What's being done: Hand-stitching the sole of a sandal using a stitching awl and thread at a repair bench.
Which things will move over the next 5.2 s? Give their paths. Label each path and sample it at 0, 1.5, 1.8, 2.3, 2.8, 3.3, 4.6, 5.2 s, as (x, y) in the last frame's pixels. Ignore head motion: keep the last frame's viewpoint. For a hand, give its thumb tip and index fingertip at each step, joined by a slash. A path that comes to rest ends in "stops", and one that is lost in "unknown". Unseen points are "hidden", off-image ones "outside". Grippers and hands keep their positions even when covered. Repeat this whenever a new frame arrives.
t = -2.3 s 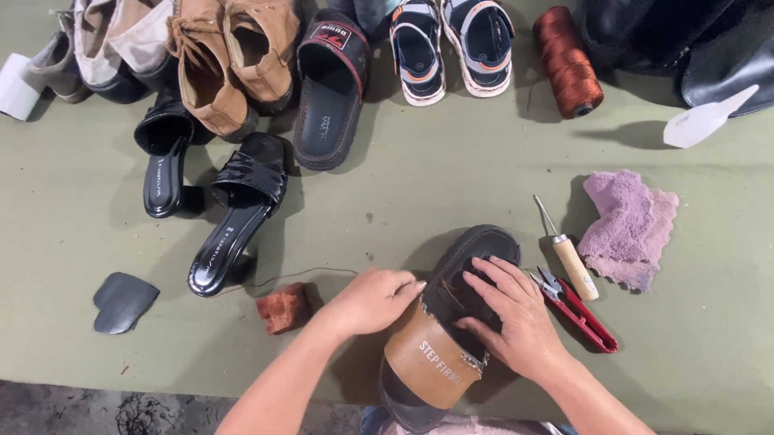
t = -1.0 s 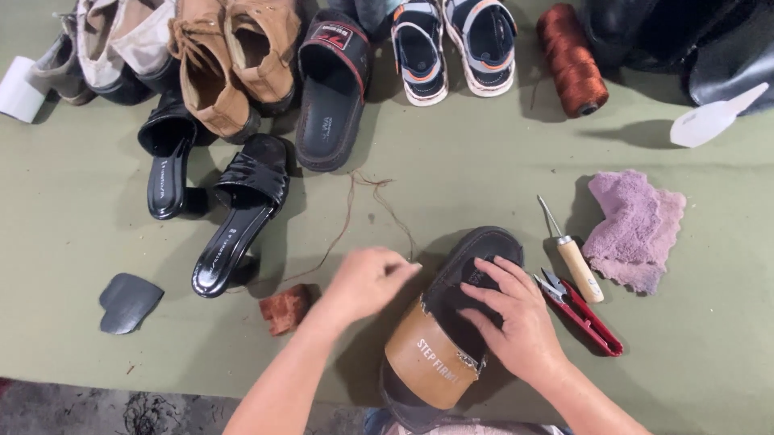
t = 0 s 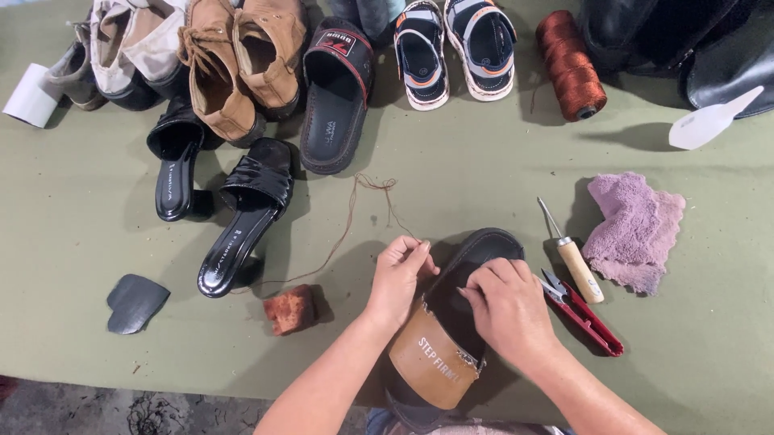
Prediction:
black slide sandal with tan strap: (450, 329) (451, 326) (451, 325) (451, 322) (458, 316) (453, 311) (452, 320) (445, 308)
wooden-handled stitching awl: (573, 259) (505, 321) (507, 319) (505, 316) (484, 309) (467, 293) (476, 305) (466, 289)
left hand: (427, 245)/(423, 259) (439, 281)/(439, 280) (439, 281)/(440, 280) (439, 281)/(439, 283) (434, 295)/(436, 276) (429, 291)/(431, 269) (430, 286)/(430, 289) (426, 278)/(423, 278)
right hand: (469, 289)/(475, 294) (513, 332)/(500, 315) (512, 333)/(502, 301) (512, 327)/(499, 298) (500, 336)/(480, 296) (487, 327)/(460, 279) (490, 322)/(474, 287) (488, 322)/(461, 282)

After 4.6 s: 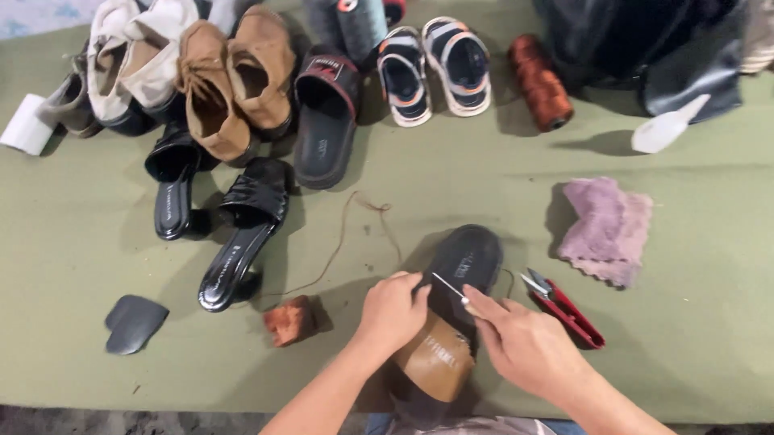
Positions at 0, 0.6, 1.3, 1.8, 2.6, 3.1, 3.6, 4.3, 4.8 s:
wooden-handled stitching awl: (472, 306) (463, 295) (457, 288) (478, 303) (488, 320) (483, 317) stops
left hand: (425, 289)/(424, 291) (421, 281)/(417, 281) (417, 284)/(410, 295) (285, 275)/(298, 266) (437, 261)/(440, 261) (445, 255)/(442, 250) (399, 259)/(393, 236) (440, 293)/(429, 280) (415, 281)/(402, 306)
right hand: (484, 322)/(467, 289) (481, 322)/(455, 284) (466, 302)/(446, 274) (484, 313)/(470, 281) (494, 337)/(481, 298) (488, 333)/(474, 295) (490, 333)/(474, 297) (482, 330)/(470, 296) (490, 319)/(470, 295)

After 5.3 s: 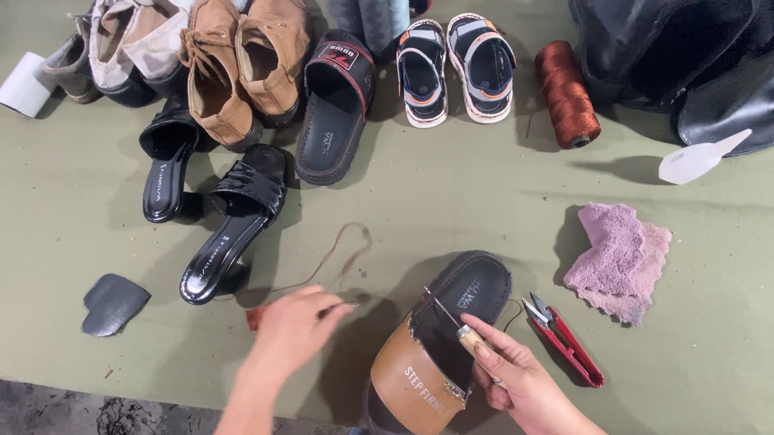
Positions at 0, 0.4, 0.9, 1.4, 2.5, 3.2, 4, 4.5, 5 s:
wooden-handled stitching awl: (473, 341) (474, 339) (474, 339) (473, 338) (486, 360) (488, 364) (490, 370) (572, 405) (516, 360)
long brown thread: (352, 226) (272, 327) (271, 335) (269, 344) hidden hidden hidden hidden hidden
reddish-brown wax block: (256, 318) (242, 305) (255, 299) stops
left hand: (346, 307)/(341, 312) (132, 369)/(136, 368) unknown
right hand: (479, 348)/(465, 316) (481, 350)/(467, 318) (482, 350)/(468, 316) (479, 348)/(466, 314) (491, 383)/(483, 336) (495, 389)/(483, 340) (499, 395)/(487, 348) outside/(564, 382) (523, 380)/(516, 335)

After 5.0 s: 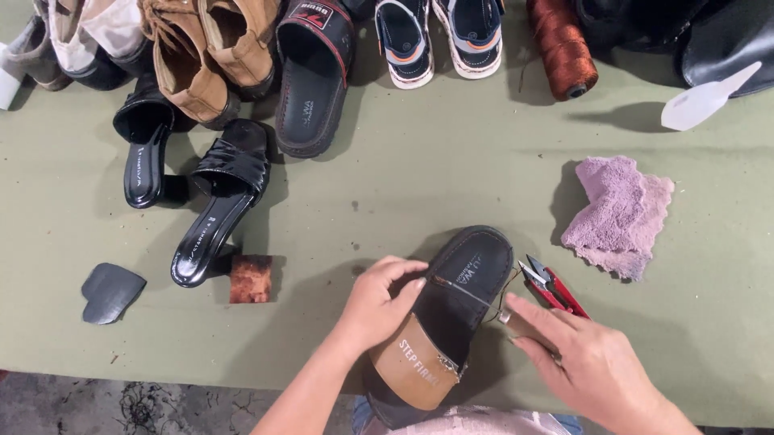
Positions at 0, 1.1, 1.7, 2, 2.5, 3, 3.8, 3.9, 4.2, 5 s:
wooden-handled stitching awl: (515, 323) (496, 240) (494, 239) (491, 243) (491, 247) (529, 278) (500, 329) (509, 315) (611, 261) (605, 261)
red thread snips: (554, 291) (554, 291) (554, 291) (554, 291) (554, 291) (554, 291) (554, 291) (554, 291) (554, 291) (604, 307)
left hand: (420, 279)/(428, 268) (417, 282)/(427, 276) (417, 283)/(425, 276) (420, 284)/(427, 275) (421, 284)/(427, 273) (427, 271)/(434, 267) (397, 265)/(399, 275) (388, 255)/(391, 266) (435, 278)/(433, 265) (439, 289)/(440, 288)
right hand: (523, 342)/(515, 298) (487, 262)/(500, 239) (484, 262)/(499, 242) (481, 266)/(499, 247) (482, 271)/(496, 249) (541, 285)/(553, 278) (515, 347)/(503, 322) (524, 337)/(520, 306) (606, 289)/(620, 260) (597, 331)/(603, 301)

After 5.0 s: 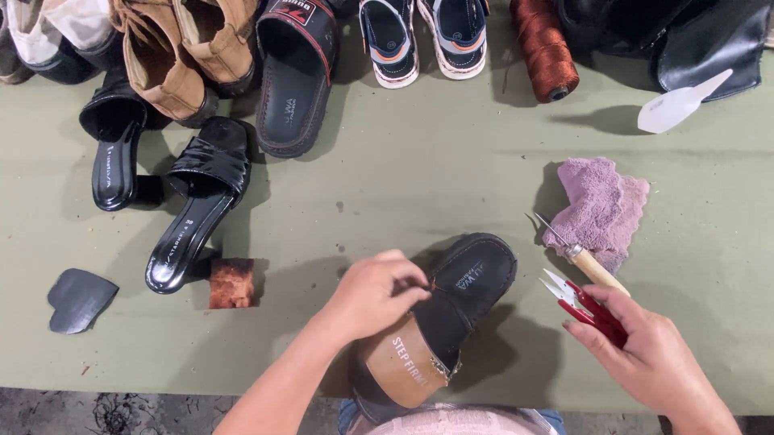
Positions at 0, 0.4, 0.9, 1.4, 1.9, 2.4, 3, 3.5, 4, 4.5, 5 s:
red thread snips: (585, 308) (562, 312) (484, 285) (453, 277) (457, 274) (457, 270) (457, 276) stops
left hand: (424, 292)/(425, 290) (428, 284)/(436, 287) (425, 269)/(425, 276) (419, 269)/(416, 278) (422, 271)/(418, 277) stops
right hand: (578, 328)/(583, 298) (553, 330)/(554, 310) (478, 296)/(487, 268) (455, 288)/(474, 269) (457, 284)/(474, 266) (453, 285)/(471, 264) (452, 287)/(468, 267) (450, 284)/(468, 267) (452, 284)/(471, 270) stops

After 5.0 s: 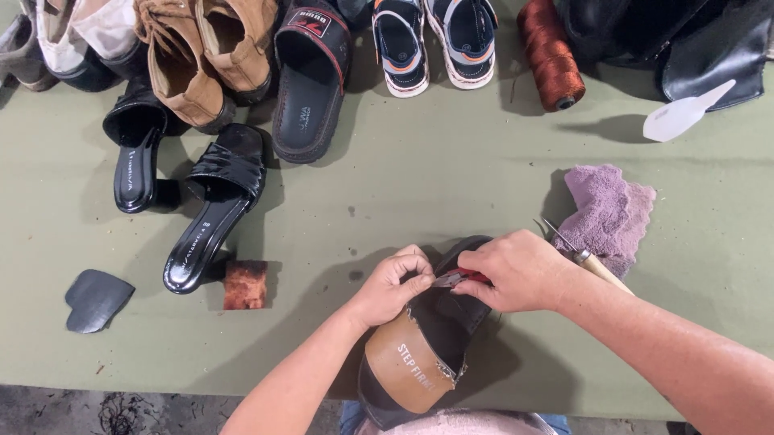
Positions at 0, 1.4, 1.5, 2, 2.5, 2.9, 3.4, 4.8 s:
black slide sandal with tan strap: (431, 331) (438, 332) (438, 332) (438, 335) (424, 338) (425, 335) (428, 326) (405, 312)
red thread snips: (466, 277) (596, 311) (538, 315) (556, 340) (489, 327) (703, 327) (496, 309) (690, 295)
short brown thread scrap: hidden (124, 319) (131, 342) (146, 333) stops
left hand: (433, 278)/(427, 285) (113, 331)/(115, 324) (136, 347)/(127, 332) (425, 284)/(437, 279) (389, 305)/(401, 296) (382, 316)/(383, 332) (201, 299)/(213, 292) (393, 316)/(368, 262)
right hand: (457, 288)/(480, 277) (557, 320)/(579, 273) (513, 318)/(525, 314) (562, 352)/(555, 338) (466, 340)/(496, 347) (680, 290)/(679, 317) (478, 314)/(500, 334) (642, 288)/(658, 270)

